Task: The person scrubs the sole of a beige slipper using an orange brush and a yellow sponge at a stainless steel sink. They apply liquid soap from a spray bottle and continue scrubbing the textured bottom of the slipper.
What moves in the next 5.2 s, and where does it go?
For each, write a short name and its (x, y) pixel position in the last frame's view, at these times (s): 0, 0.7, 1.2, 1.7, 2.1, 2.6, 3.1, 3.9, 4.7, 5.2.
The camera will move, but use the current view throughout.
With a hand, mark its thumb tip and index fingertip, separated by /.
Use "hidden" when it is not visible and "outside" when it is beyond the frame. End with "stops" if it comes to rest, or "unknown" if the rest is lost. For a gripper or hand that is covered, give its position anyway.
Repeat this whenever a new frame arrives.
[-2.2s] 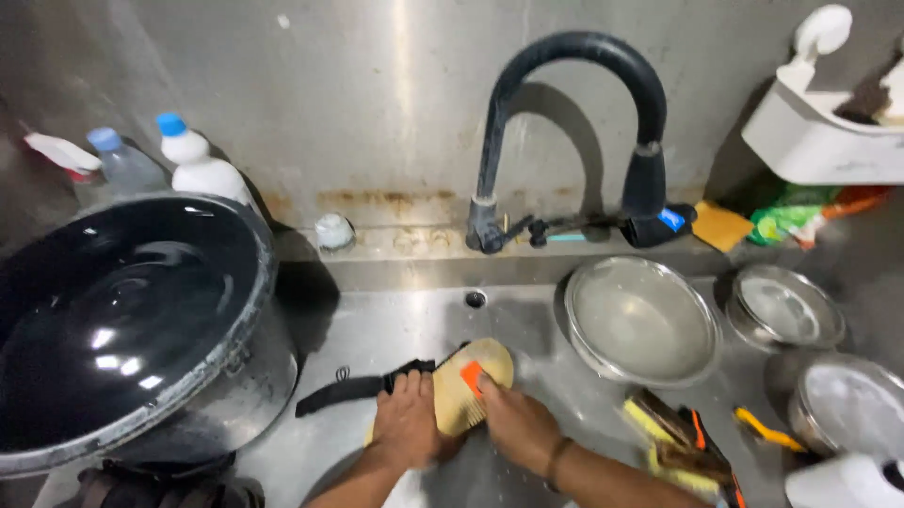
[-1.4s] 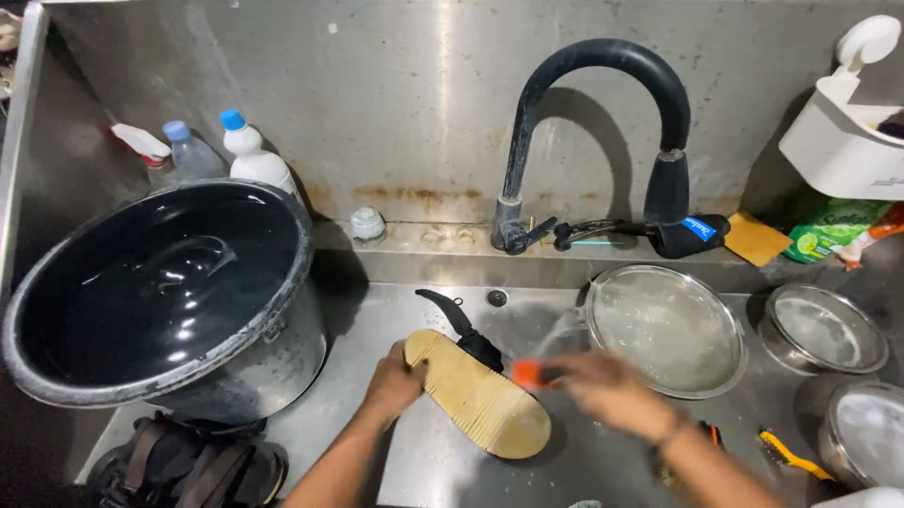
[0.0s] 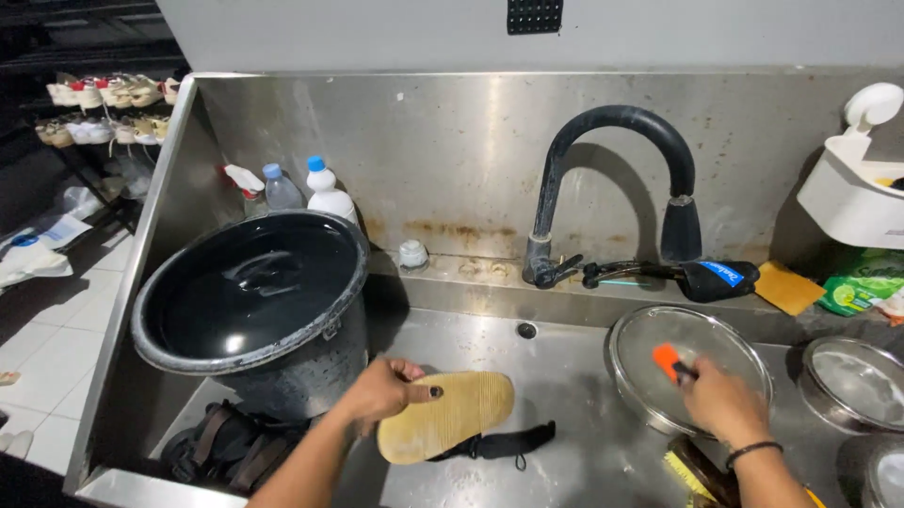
beige-soled slipper with black straps: (446, 415) (456, 450) (468, 444) (472, 436) (470, 422) (463, 417) (469, 427) (466, 421) (460, 420) (468, 415)
orange brush with black grip: (672, 364) (482, 432) (487, 389) (545, 380) (497, 438) (491, 431) (507, 415) (486, 422) (466, 391) (679, 369)
left hand: (437, 391)/(421, 386) (446, 431)/(433, 428) (446, 444)/(428, 433) (446, 433)/(432, 415) (471, 474)/(434, 391) (469, 462)/(430, 400) (470, 472)/(434, 394) (469, 469)/(434, 398) (472, 463)/(436, 403) (457, 471)/(437, 387)
right hand: (684, 378)/(693, 381) (531, 420)/(527, 415) (510, 392)/(517, 406) (564, 384)/(560, 385) (520, 469)/(507, 431) (503, 451)/(488, 414) (527, 434)/(512, 412) (500, 445)/(480, 414) (482, 419)/(474, 398) (690, 405)/(681, 392)

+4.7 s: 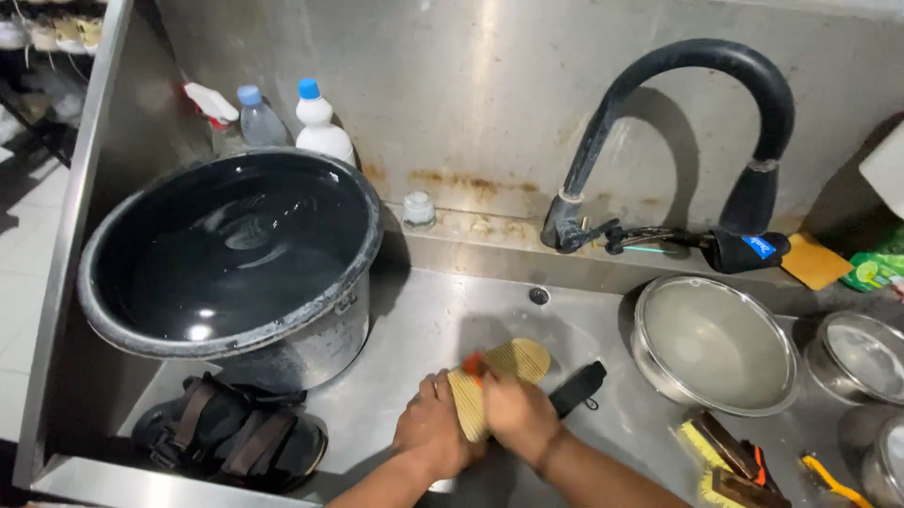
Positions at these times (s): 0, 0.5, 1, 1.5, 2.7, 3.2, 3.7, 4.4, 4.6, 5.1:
beige-soled slipper with black straps: (470, 399) (482, 395) (498, 391) (499, 394) (499, 391) (498, 389) (499, 393) (495, 381) (480, 361) (493, 407)
orange brush with black grip: (476, 367) (698, 348) (521, 379) (514, 359) (528, 395) (506, 348) (540, 407) (534, 378) (521, 343) (722, 381)
left hand: (486, 445)/(444, 379) (472, 456)/(446, 364) (523, 431)/(483, 362) (520, 429)/(484, 367) (518, 423)/(484, 364) (521, 416)/(483, 361) (514, 425)/(482, 364) (516, 421)/(481, 360) (501, 403)/(463, 360) (486, 448)/(497, 364)
right hand: (494, 397)/(484, 374) (708, 386)/(695, 370) (544, 407)/(526, 384) (537, 391)/(515, 365) (558, 424)/(529, 389) (526, 376)/(513, 360) (554, 418)/(535, 384) (552, 394)/(547, 394) (539, 372)/(531, 365) (732, 389)/(730, 396)

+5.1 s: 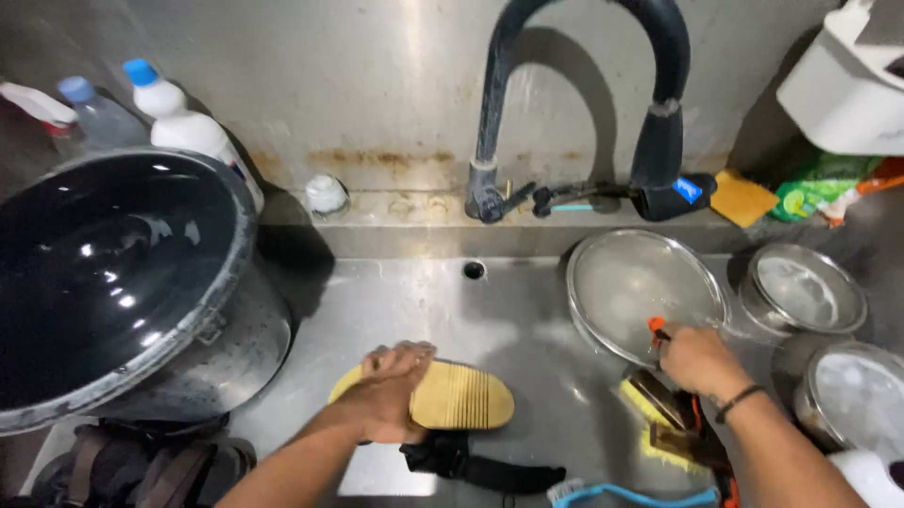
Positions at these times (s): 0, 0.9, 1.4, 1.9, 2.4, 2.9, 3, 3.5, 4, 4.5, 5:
beige-soled slipper with black straps: (427, 395) (434, 396) (438, 392) (436, 389) (441, 386) (435, 384) stops
orange brush with black grip: (658, 330) (470, 344) (484, 396) (472, 349) (491, 383) (461, 318) (478, 355) (542, 359) (532, 357) (481, 320) (501, 371)
left hand: (421, 439)/(430, 348) (478, 421)/(446, 368) (476, 417)/(449, 367) (475, 416)/(447, 363) (482, 407)/(443, 364) (468, 403)/(434, 352) (471, 404)/(436, 356) (466, 409)/(439, 343) (495, 398)/(461, 334) (488, 397)/(463, 345) (485, 395)/(462, 349)
right hand: (667, 337)/(667, 343) (490, 371)/(484, 368) (499, 421)/(491, 397) (493, 379)/(488, 374) (512, 416)/(502, 389) (487, 345)/(479, 345) (492, 368)/(486, 363) (572, 390)/(570, 400) (566, 380)/(536, 359) (505, 362)/(493, 335) (517, 386)/(503, 363)

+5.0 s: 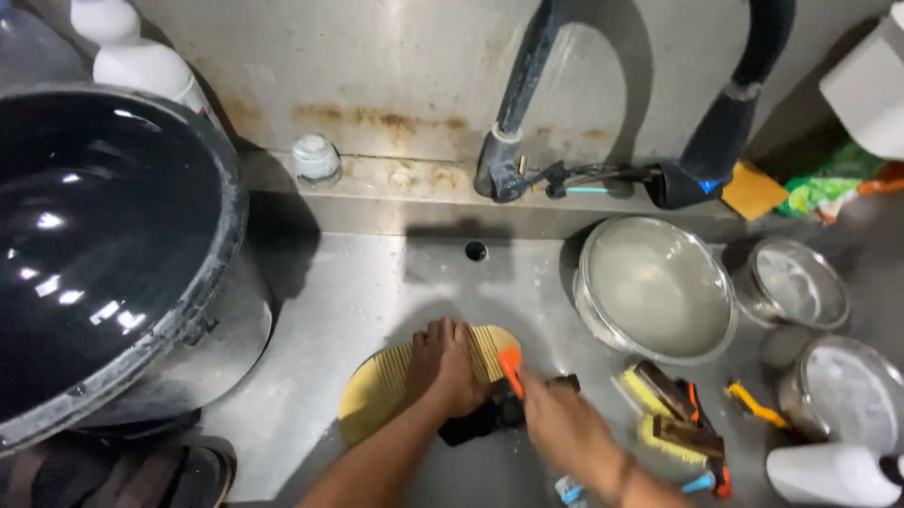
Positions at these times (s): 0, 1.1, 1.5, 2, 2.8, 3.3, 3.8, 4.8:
orange brush with black grip: (511, 367) (518, 363) (518, 324) (533, 361) (488, 321) (504, 384) (484, 340) (474, 315)
left hand: (489, 390)/(465, 340) (507, 393)/(468, 330) (501, 392)/(470, 335) (499, 395)/(472, 332) (481, 404)/(452, 338) (486, 395)/(449, 343) (481, 380)/(442, 336) (481, 389)/(451, 342)
right hand: (530, 384)/(512, 358) (539, 381)/(525, 368) (538, 339)/(517, 325) (554, 368)/(536, 363) (511, 345)/(503, 349) (525, 395)/(497, 362) (507, 375)/(496, 361) (495, 349)/(478, 334)

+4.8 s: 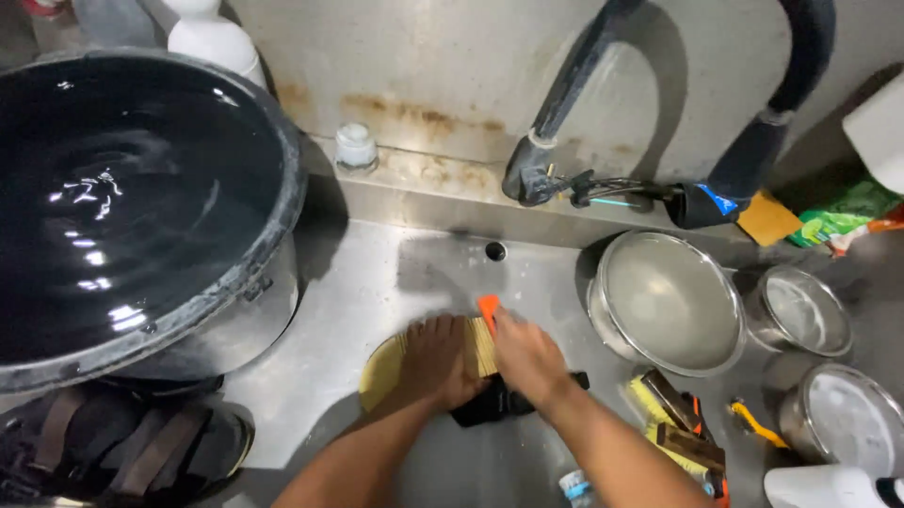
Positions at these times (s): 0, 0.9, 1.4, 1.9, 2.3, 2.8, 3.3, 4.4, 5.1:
beige-soled slipper with black straps: (445, 358) (452, 361) (451, 357) (453, 361) (452, 354) (461, 341) (458, 350) (475, 331) (436, 316)
orange brush with black grip: (490, 312) (509, 366) (647, 312) (522, 374) (509, 341) (571, 333) (617, 318) (677, 307) (556, 343)
left hand: (489, 385)/(464, 337) (492, 388)/(463, 337) (491, 391)/(464, 335) (491, 383)/(464, 333) (497, 382)/(465, 330) (495, 367)/(471, 299) (491, 368)/(467, 295) (419, 289)/(428, 307) (364, 299)/(374, 312)
right hand: (508, 346)/(492, 331) (527, 397)/(518, 367) (658, 344)/(650, 341) (539, 386)/(523, 366) (518, 359)/(514, 356) (566, 347)/(579, 335) (567, 324)/(549, 309) (687, 324)/(680, 315) (557, 363)/(552, 359)

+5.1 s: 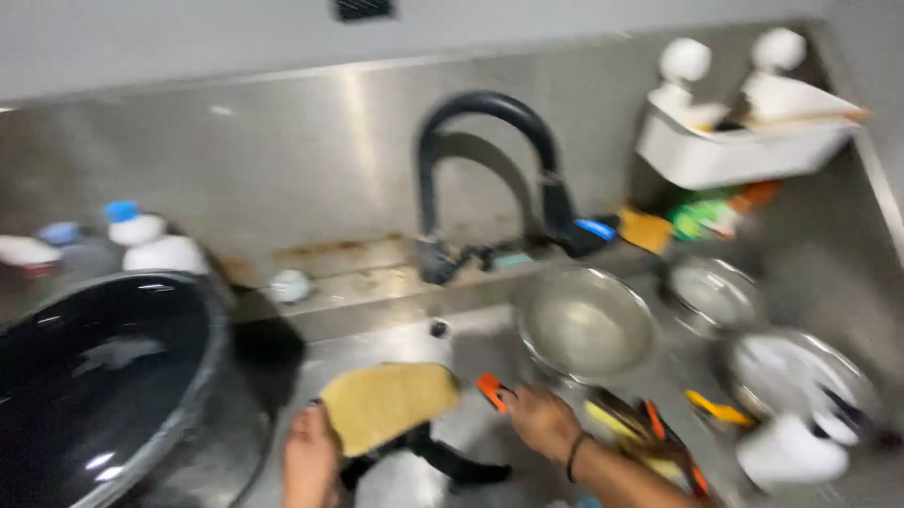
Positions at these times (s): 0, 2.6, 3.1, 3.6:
beige-soled slipper with black straps: (387, 404) hidden (433, 379) (415, 398)
orange brush with black grip: (494, 392) (592, 494) stops
white spray bottle with black nozzle: (791, 452) (791, 452) (714, 425) (629, 397)
right hand: (513, 410)/(510, 407) outside unknown

